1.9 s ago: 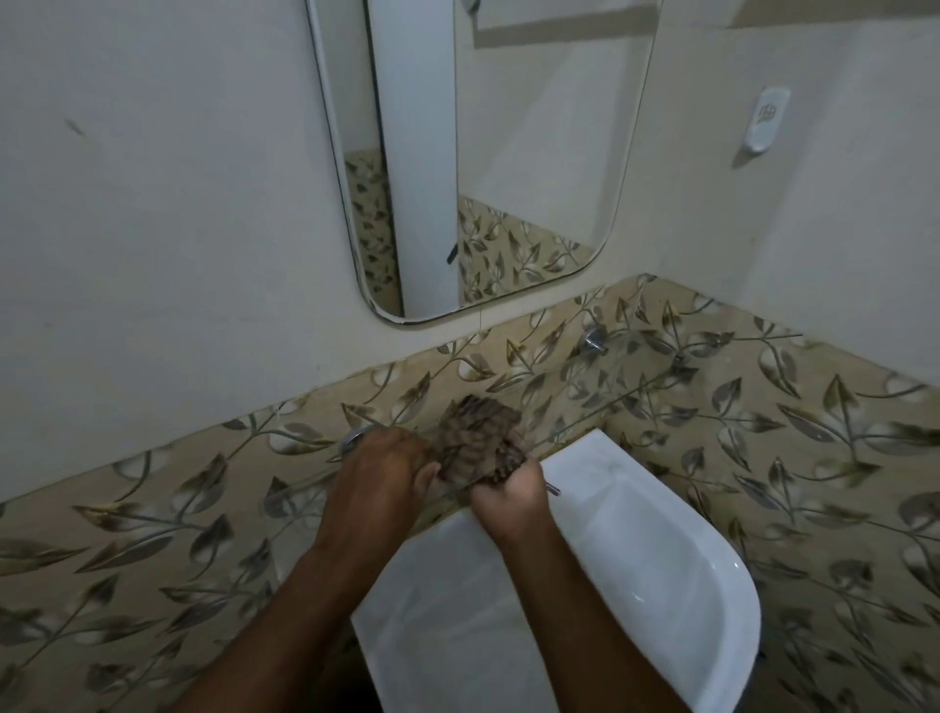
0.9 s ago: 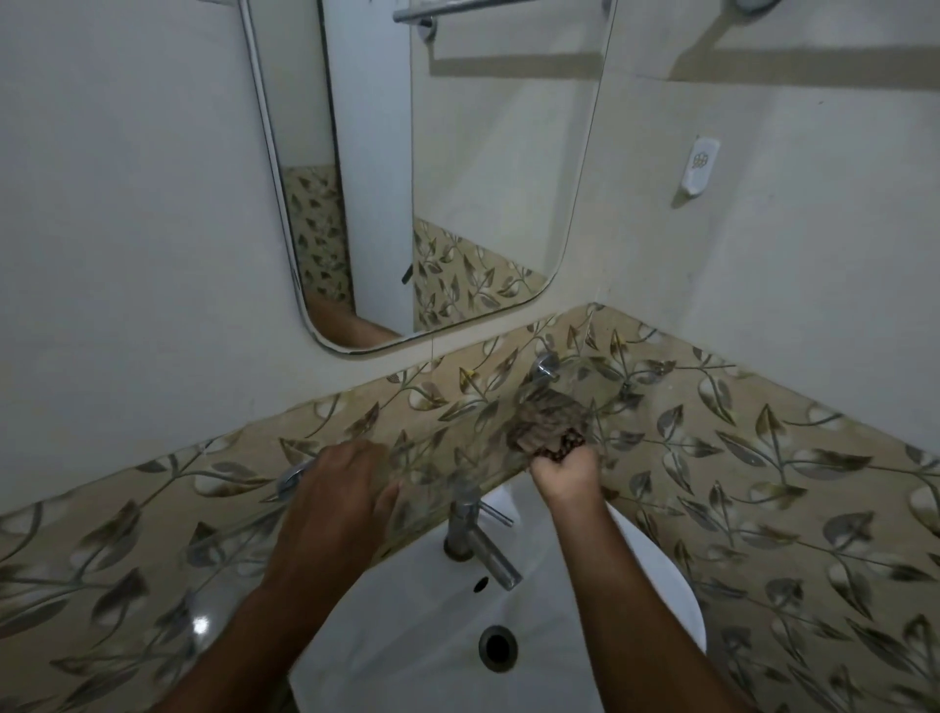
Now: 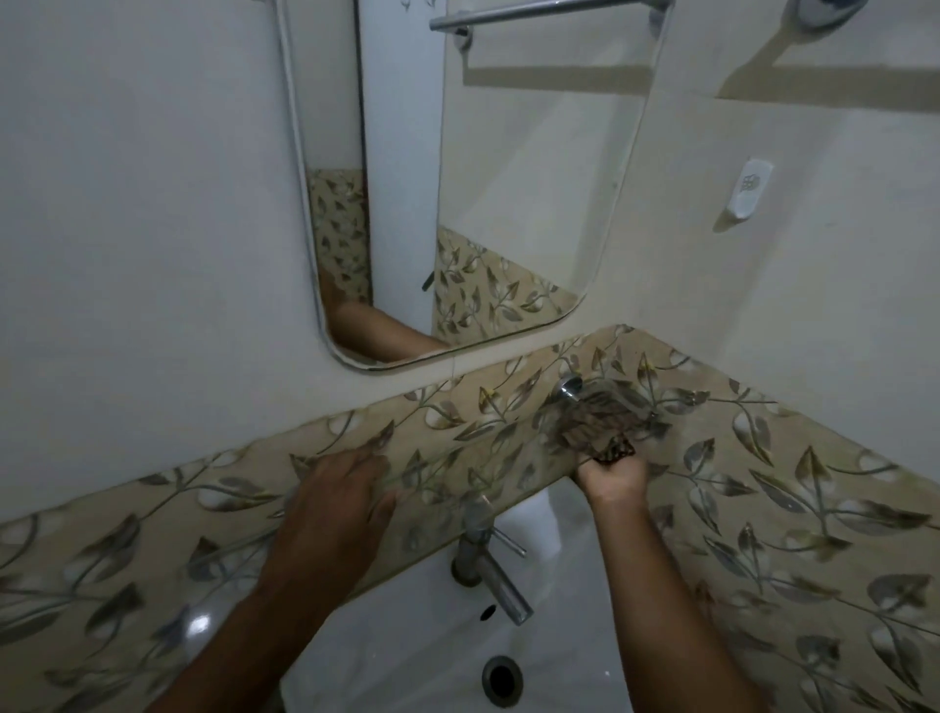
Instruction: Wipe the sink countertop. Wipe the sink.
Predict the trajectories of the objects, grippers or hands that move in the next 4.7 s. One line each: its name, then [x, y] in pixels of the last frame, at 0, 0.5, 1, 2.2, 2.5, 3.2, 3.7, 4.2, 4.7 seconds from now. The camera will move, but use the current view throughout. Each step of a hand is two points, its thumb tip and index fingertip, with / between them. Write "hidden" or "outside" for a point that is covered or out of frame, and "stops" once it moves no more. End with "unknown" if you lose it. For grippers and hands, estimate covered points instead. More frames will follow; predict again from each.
dark brown striped cloth: [598, 425] [518, 503] [415, 685] [200, 626] [370, 533] [174, 681] outside outside outside
left hand: [392, 494]/[381, 468] [370, 503]/[360, 477] [233, 565]/[229, 538] [117, 602]/[138, 580] [133, 611]/[148, 589] outside outside outside outside
right hand: [617, 445]/[602, 421] [486, 507]/[493, 490] [448, 605]/[392, 608] [201, 683]/[178, 619] [386, 561]/[381, 520] outside/[169, 646] outside [384, 706]/[363, 711] outside

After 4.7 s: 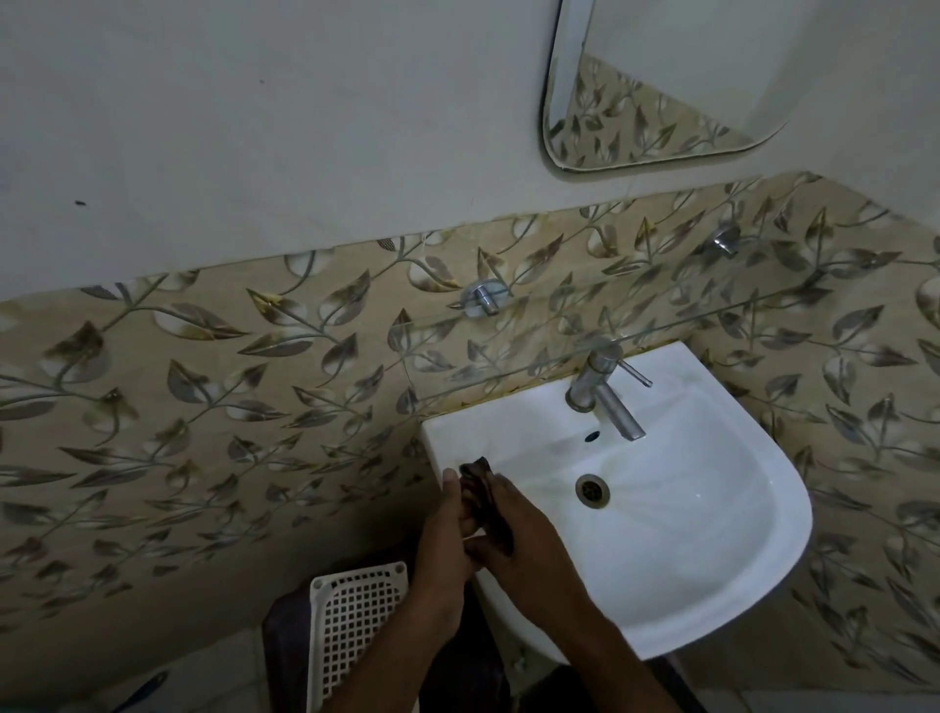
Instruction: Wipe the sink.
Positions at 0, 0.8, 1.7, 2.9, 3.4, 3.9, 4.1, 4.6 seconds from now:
dark brown striped cloth: [482, 497] [480, 418] [473, 524] [479, 519] [664, 620] [601, 627] [663, 613] [590, 605]
left hand: [461, 474]/[492, 487] [463, 480]/[448, 437] [434, 478]/[436, 437] [454, 545]/[451, 520] [524, 597]/[537, 577] [541, 612]/[551, 600] [546, 616]/[555, 601] [510, 591]/[522, 580]
right hand: [474, 539]/[469, 470] [491, 441]/[483, 411] [487, 549]/[468, 517] [460, 540]/[474, 519] [653, 632]/[662, 616] [588, 653]/[590, 631] [652, 625]/[662, 614] [589, 603]/[600, 615]

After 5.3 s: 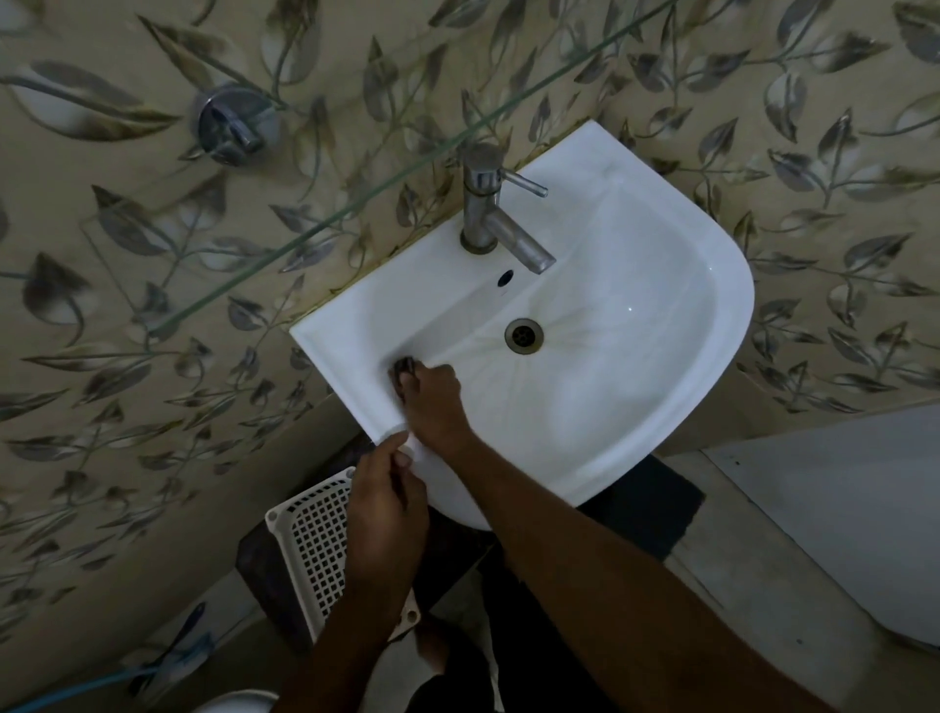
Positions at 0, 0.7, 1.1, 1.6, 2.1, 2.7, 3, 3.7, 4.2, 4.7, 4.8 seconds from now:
dark brown striped cloth: [404, 373] [512, 424] [429, 369] [515, 314] [508, 390] [418, 368] [440, 320] [340, 328] [374, 307] [431, 386] [429, 370]
left hand: [408, 460]/[411, 430] [425, 435]/[435, 416] [420, 420]/[422, 388] [420, 441]/[425, 407] [436, 421]/[445, 397] [391, 398]/[401, 378] [384, 400]/[390, 377] [354, 404]/[359, 374] [338, 427]/[346, 407] [334, 431]/[340, 409] [337, 436]/[344, 416]
right hand: [412, 379]/[419, 385] [505, 434]/[511, 418] [437, 392]/[426, 369] [506, 343]/[512, 320] [517, 402]/[499, 391] [406, 376]/[397, 377] [467, 302]/[485, 286] [352, 360]/[342, 325] [399, 330]/[376, 308] [429, 392]/[423, 370] [425, 380]/[433, 358]

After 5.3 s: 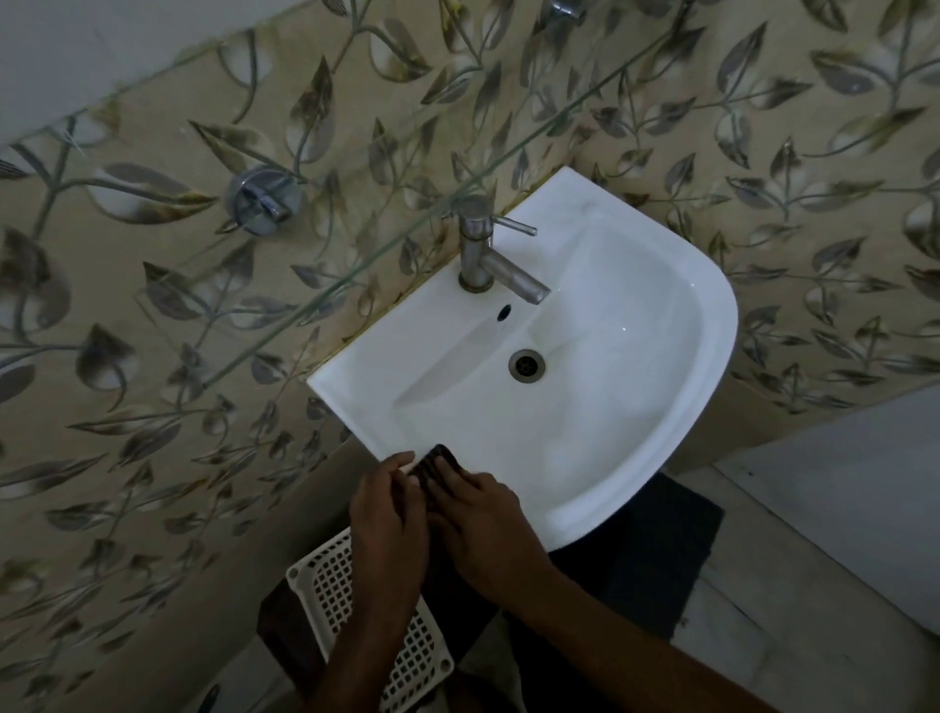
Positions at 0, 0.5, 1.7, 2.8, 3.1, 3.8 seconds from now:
dark brown striped cloth: [435, 466] [596, 450] [701, 324] [517, 240] [553, 197] [578, 196]
left hand: [409, 474]/[415, 456] [546, 507]/[561, 482] [637, 375]/[639, 344] [527, 318]/[521, 308] [504, 319]/[504, 299] [567, 318]/[558, 280]
right hand: [434, 511]/[425, 480] [601, 462]/[594, 444] [694, 349]/[716, 317] [512, 265]/[502, 246] [557, 216]/[563, 191] [590, 198]/[572, 200]

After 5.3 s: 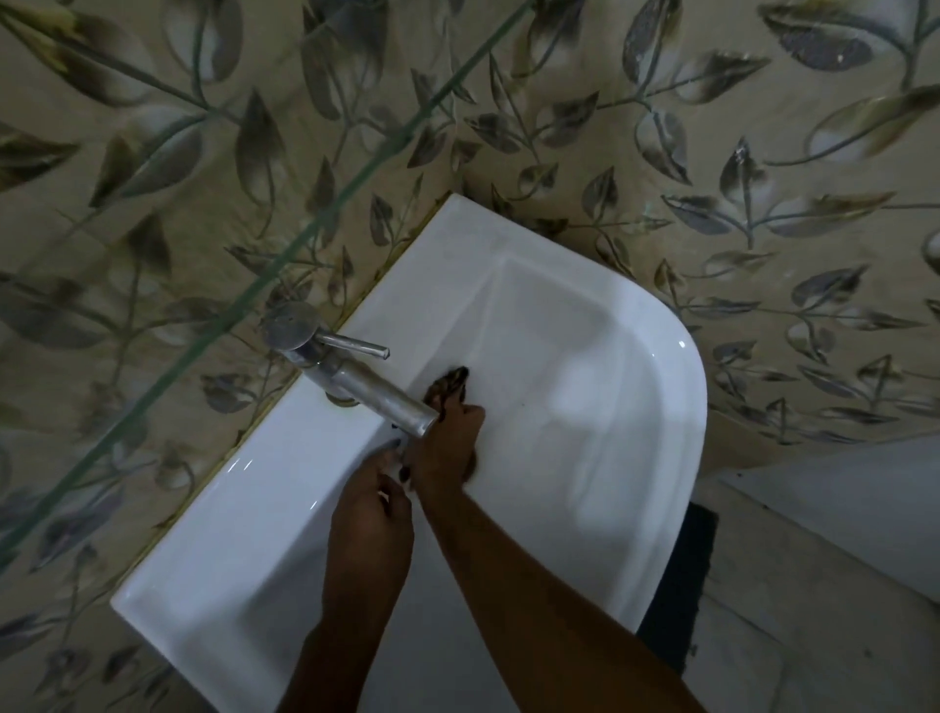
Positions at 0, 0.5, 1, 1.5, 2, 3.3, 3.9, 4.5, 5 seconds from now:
dark brown striped cloth: [448, 391] [502, 327] [440, 460] [559, 320] [539, 431] [594, 363] [391, 638] [296, 684] [187, 550]
left hand: [396, 481]/[402, 445] [444, 470]/[436, 434] [434, 485]/[429, 457] [455, 489]/[450, 466] [481, 487]/[476, 453] [544, 552]/[535, 506] [366, 654]/[376, 608] outside/[209, 682] [198, 682]/[165, 633]
right hand: [436, 410]/[446, 405] [509, 340]/[507, 316] [454, 482]/[432, 457] [552, 340]/[543, 329] [553, 432]/[541, 434] [618, 385]/[607, 361] outside/[377, 671] outside/[276, 666] [224, 569]/[194, 539]

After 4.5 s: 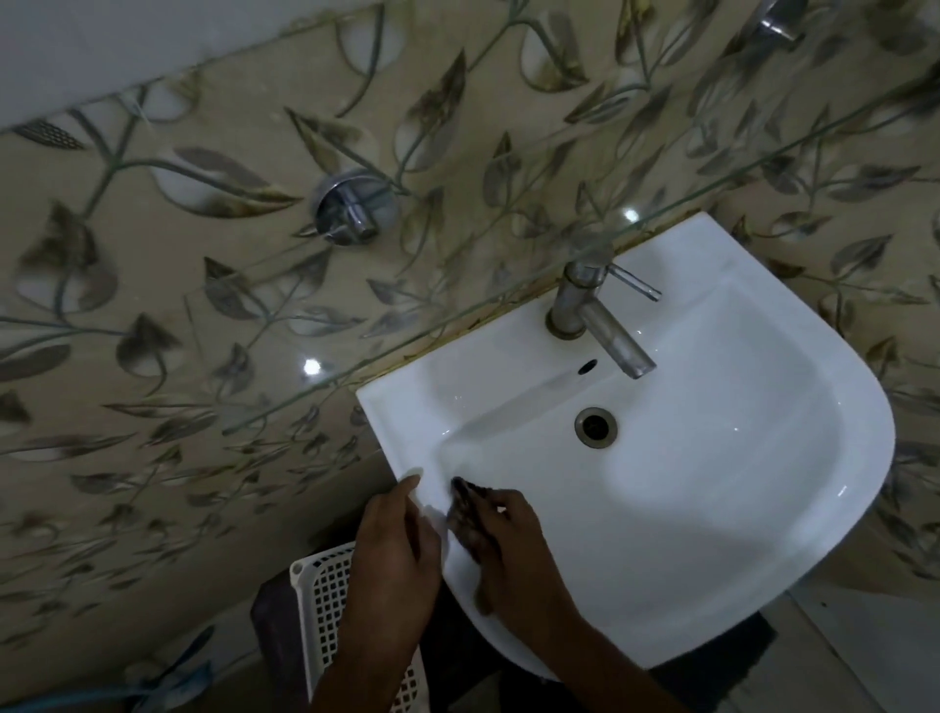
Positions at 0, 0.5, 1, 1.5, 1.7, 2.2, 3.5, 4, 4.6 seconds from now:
dark brown striped cloth: [466, 507] [419, 382] [438, 372] [423, 487] [391, 437] [468, 580] [662, 580] [854, 400] [776, 291]
left hand: [428, 510]/[423, 469] [412, 467]/[399, 425] [397, 468]/[383, 419] [387, 485]/[385, 445] [372, 487]/[367, 450] [420, 569]/[426, 522] [641, 583]/[657, 577] [717, 513]/[735, 488] [643, 436]/[653, 410]
right hand: [464, 543]/[454, 489] [440, 407]/[423, 378] [449, 403]/[441, 368] [417, 525]/[407, 485] [399, 472]/[394, 430] [477, 626]/[465, 566] [651, 616]/[657, 574] [858, 436]/[871, 396] [787, 316]/[795, 281]

